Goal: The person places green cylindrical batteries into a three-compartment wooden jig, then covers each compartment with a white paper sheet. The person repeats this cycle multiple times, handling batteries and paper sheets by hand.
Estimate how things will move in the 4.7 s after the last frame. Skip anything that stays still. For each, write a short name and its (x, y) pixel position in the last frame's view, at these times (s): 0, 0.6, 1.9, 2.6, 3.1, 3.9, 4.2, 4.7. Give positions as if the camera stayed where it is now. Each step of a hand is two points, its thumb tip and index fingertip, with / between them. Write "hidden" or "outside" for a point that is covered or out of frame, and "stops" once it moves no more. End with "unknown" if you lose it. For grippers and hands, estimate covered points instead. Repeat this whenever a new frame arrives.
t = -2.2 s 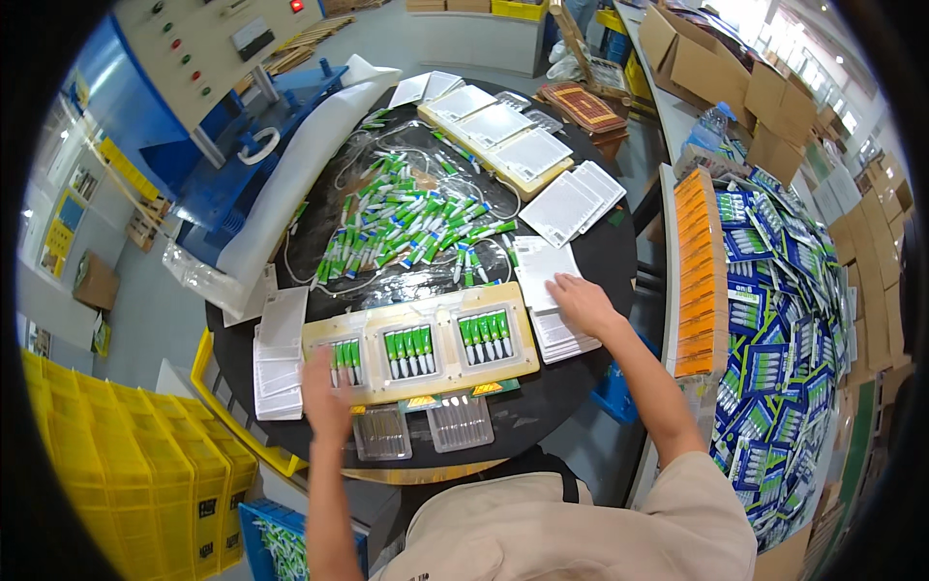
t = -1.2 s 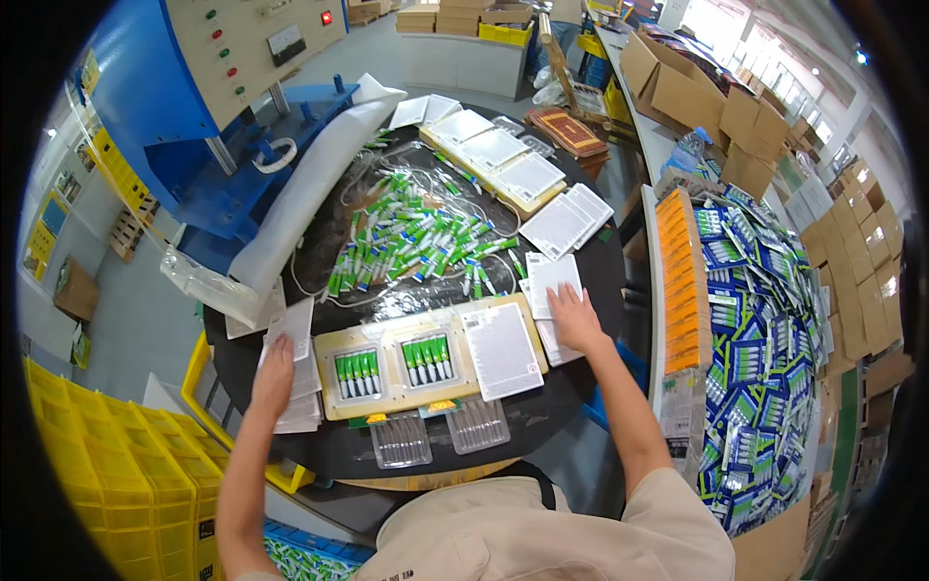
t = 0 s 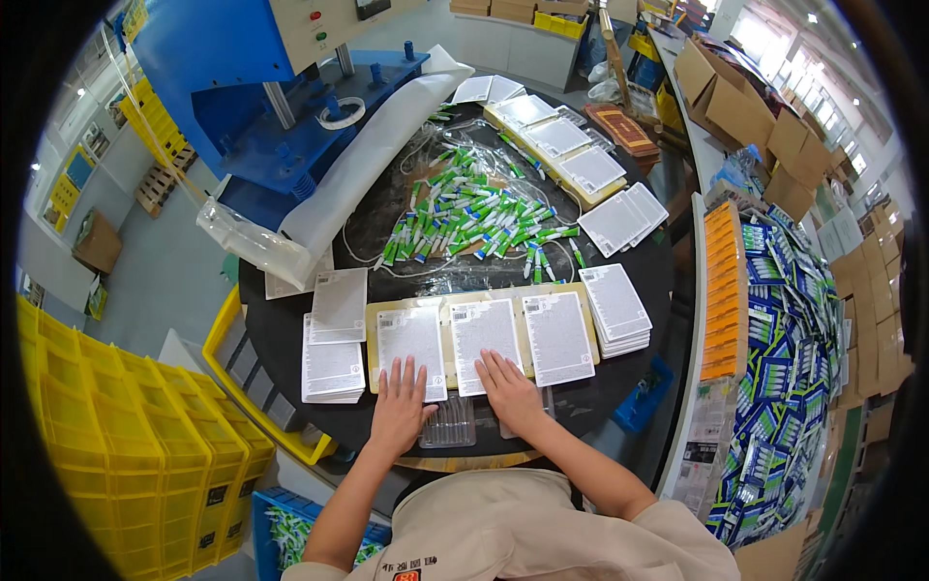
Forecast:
white backing card: (411, 350) (401, 350) (318, 305) hidden hidden hidden hidden hidden
white backing card: (485, 344) (475, 346) (369, 335) hidden hidden hidden hidden hidden
sealed blister pack: (524, 110) (524, 110) (524, 110) (571, 307) (559, 312) (510, 297) (476, 372) (774, 416)
sealed blister pack: (557, 138) (557, 138) (557, 138) (557, 138) (557, 138) (499, 300) (471, 372) (765, 424)
sealed blister pack: (592, 168) (592, 168) (592, 168) (592, 168) (592, 168) (360, 329) (462, 373) (761, 430)
left hand: (435, 407)/(422, 367) (445, 402)/(427, 358) (341, 481)/(359, 473) (283, 400)/(301, 389) (264, 361)/(272, 359) (370, 366)/(374, 341) (471, 395)/(497, 383) (481, 400)/(490, 382)
right hand: (490, 392)/(480, 361) (467, 372)/(466, 329) (580, 421)/(574, 426) (548, 347)/(573, 310) (543, 371)/(536, 330) (533, 336)/(524, 320) (533, 417)/(523, 408) (772, 443)/(773, 448)

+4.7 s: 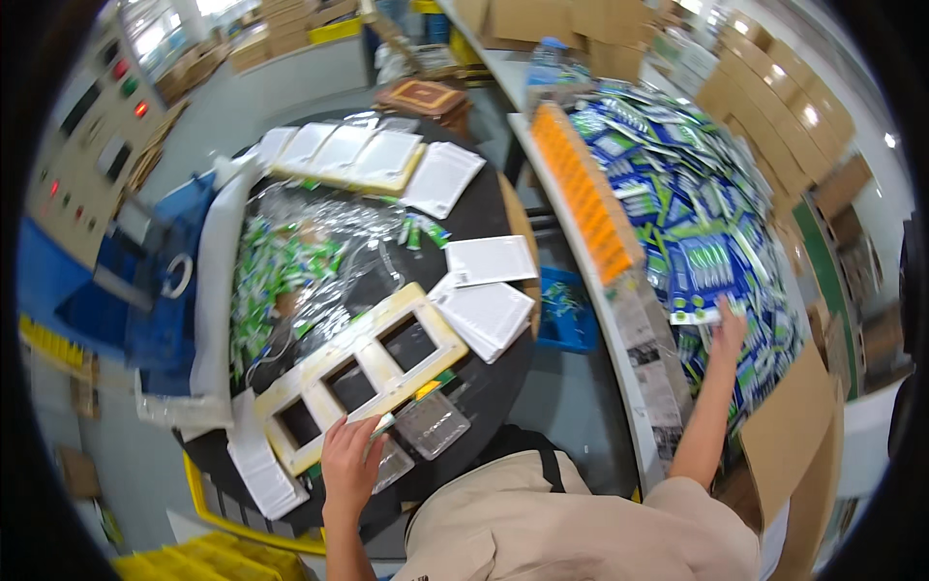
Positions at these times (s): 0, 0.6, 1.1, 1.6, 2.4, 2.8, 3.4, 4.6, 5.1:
clear plastic blister tray: (386, 462) (379, 455) (383, 453) (371, 461) (298, 423) stops
clear plastic blister tray: (431, 424) (432, 422) (435, 416) (429, 418) (431, 418) (439, 415) (362, 373) (350, 386) (350, 386)
clear plastic blister tray: hidden hidden hidden hidden hidden hidden (427, 424) (389, 320) (410, 342)
left hand: (383, 438)/(377, 420) (404, 482)/(390, 468) (400, 475)/(398, 473) (390, 490)/(385, 489) (324, 441)/(311, 432) (453, 444)/(410, 411) (440, 455)/(377, 436) (398, 433)/(380, 410) (396, 420)/(367, 395)
right hand: (721, 298)/(725, 301) (451, 442)/(440, 429) (453, 439)/(451, 432) (453, 433)/(450, 432) (456, 443)/(446, 437) (455, 436)/(449, 436) (396, 391)/(389, 392) (404, 327)/(403, 324) (419, 359)/(411, 348)

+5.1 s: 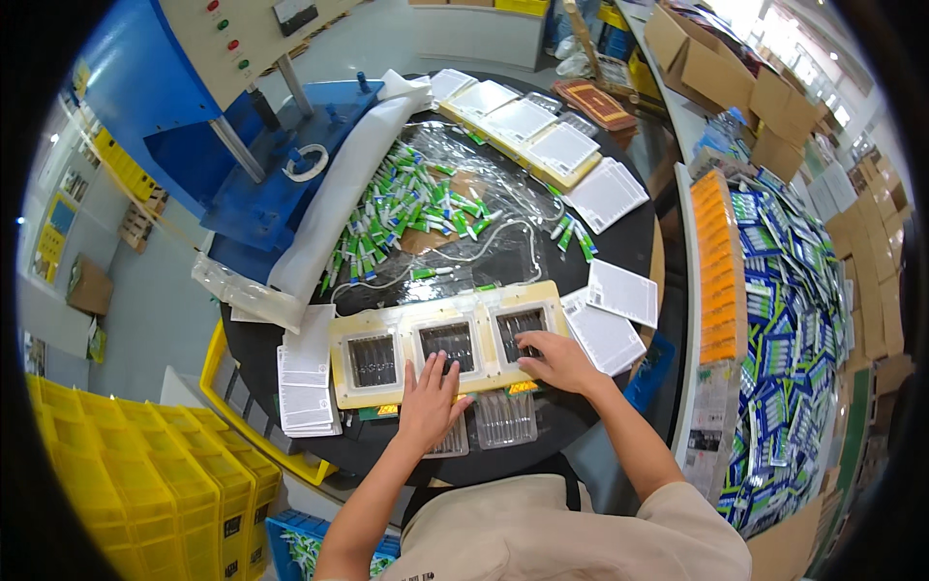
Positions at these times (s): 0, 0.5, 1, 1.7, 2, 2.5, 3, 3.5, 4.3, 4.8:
green and white tube: hidden (354, 258) (348, 359) (356, 356) stops
green and white tube: (430, 273) (427, 274) (374, 351) (365, 353) stops
green and white tube: hidden hidden hidden (377, 258) (384, 262) (408, 341) (379, 352) stops
left hand: (469, 399)/(452, 364) (356, 267)/(349, 266) (348, 364)/(347, 350) (381, 391)/(368, 370) (381, 383)/(371, 361) (379, 391)/(372, 366) (382, 397)/(372, 366) (383, 397)/(377, 368) (381, 396)/(377, 367) (338, 279)/(333, 274)
right hand: (523, 354)/(521, 340) (440, 274)/(435, 264) (383, 369)/(382, 358) (375, 271)/(390, 270) (388, 276)/(398, 268) (413, 346)/(408, 335) (395, 386)/(383, 369) (391, 389)/(389, 382) (400, 386)/(389, 373) (385, 266)/(395, 264)

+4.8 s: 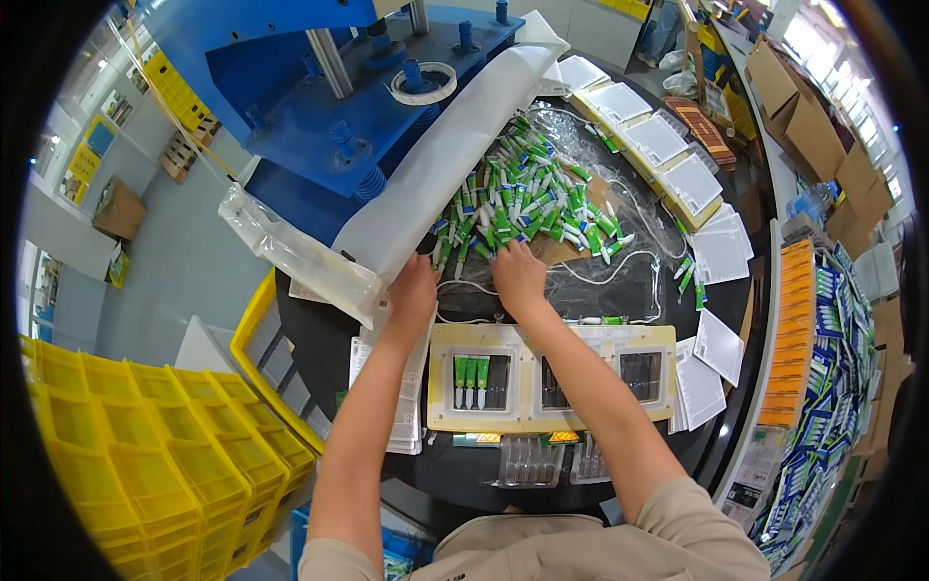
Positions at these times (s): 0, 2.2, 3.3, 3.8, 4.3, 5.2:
green and white tube: (436, 259) (487, 368) (491, 380) stops
green and white tube: (502, 243) (501, 378) stops
green and white tube: hidden (546, 378) (538, 373) (567, 373) (558, 377) (559, 378)
green and white tube: hidden hidden (490, 375) (547, 388) (550, 378) (549, 379)
left hand: (433, 267)/(427, 260) (494, 405)/(503, 382) (474, 389)/(469, 375) (537, 395)/(537, 383) (547, 400)/(539, 384) (484, 266)/(493, 255)
right hand: (491, 263)/(503, 263) (553, 396)/(547, 377) (525, 386)/(541, 383) (563, 389)/(558, 375) (562, 392)/(557, 377) (577, 345)/(572, 326)

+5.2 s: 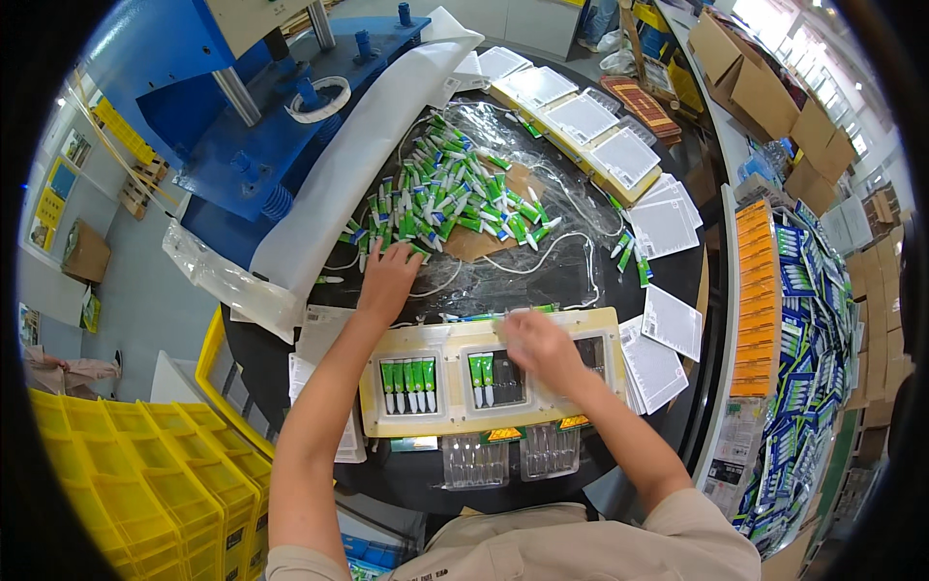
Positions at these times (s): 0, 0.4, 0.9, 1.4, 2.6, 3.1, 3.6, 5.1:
green and white tube: (501, 325) (499, 376) stops
green and white tube: (412, 251) (444, 360) (512, 369) (505, 364) (509, 373) stops
green and white tube: hidden hidden (525, 238) (527, 371) (516, 372) stops
green and white tube: hidden hidden hidden hidden (571, 339) (558, 356) stops
green and white tube: hidden hidden hidden hidden (519, 212) (591, 351) (580, 358) (576, 354)
green and white tube: hidden hidden hidden hidden hidden (620, 241) (610, 251) (584, 353)
left hand: (410, 269)/(418, 257) (437, 376)/(439, 354) (513, 396)/(514, 384) (511, 410)/(504, 376) (524, 229)/(503, 224) (563, 382)/(577, 364) (561, 395)/(572, 373) (570, 412)/(571, 372)
right hand: (507, 339)/(499, 319) (517, 364)/(508, 348) (527, 248)/(539, 243) (535, 387)/(532, 373) (576, 358)/(569, 342) (610, 247)/(621, 254) (603, 249)/(613, 256) (619, 265)/(632, 271)

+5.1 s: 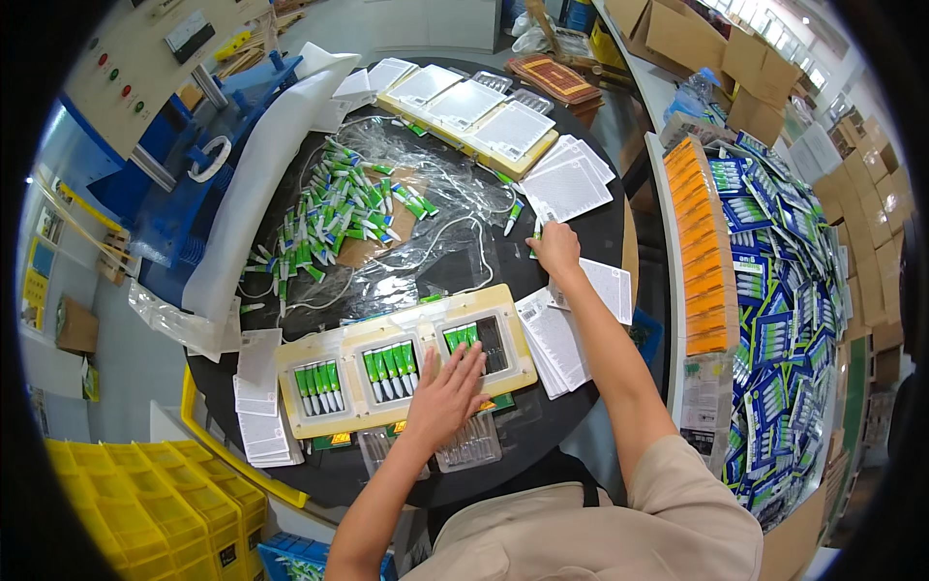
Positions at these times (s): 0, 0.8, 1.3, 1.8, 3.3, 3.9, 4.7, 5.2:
green and white tube: (537, 234) (483, 337) (485, 339) (485, 340) (481, 337) (481, 337) hidden hidden
green and white tube: hidden (548, 234) (551, 232) (542, 327) (491, 328) stops
left hand: (488, 398)/(480, 357) (490, 393)/(484, 358) (498, 367)/(480, 371) (493, 373)/(495, 359) (488, 380)/(481, 350) (488, 384)/(470, 349) (484, 388)/(464, 347) (480, 386)/(462, 350)
right hand: (530, 240)/(547, 243) (535, 299)/(529, 289) (545, 241)/(555, 236) (536, 335)/(534, 320) (495, 365)/(492, 338) (488, 364)/(480, 337) (483, 368)/(474, 341) (484, 370)/(473, 345)

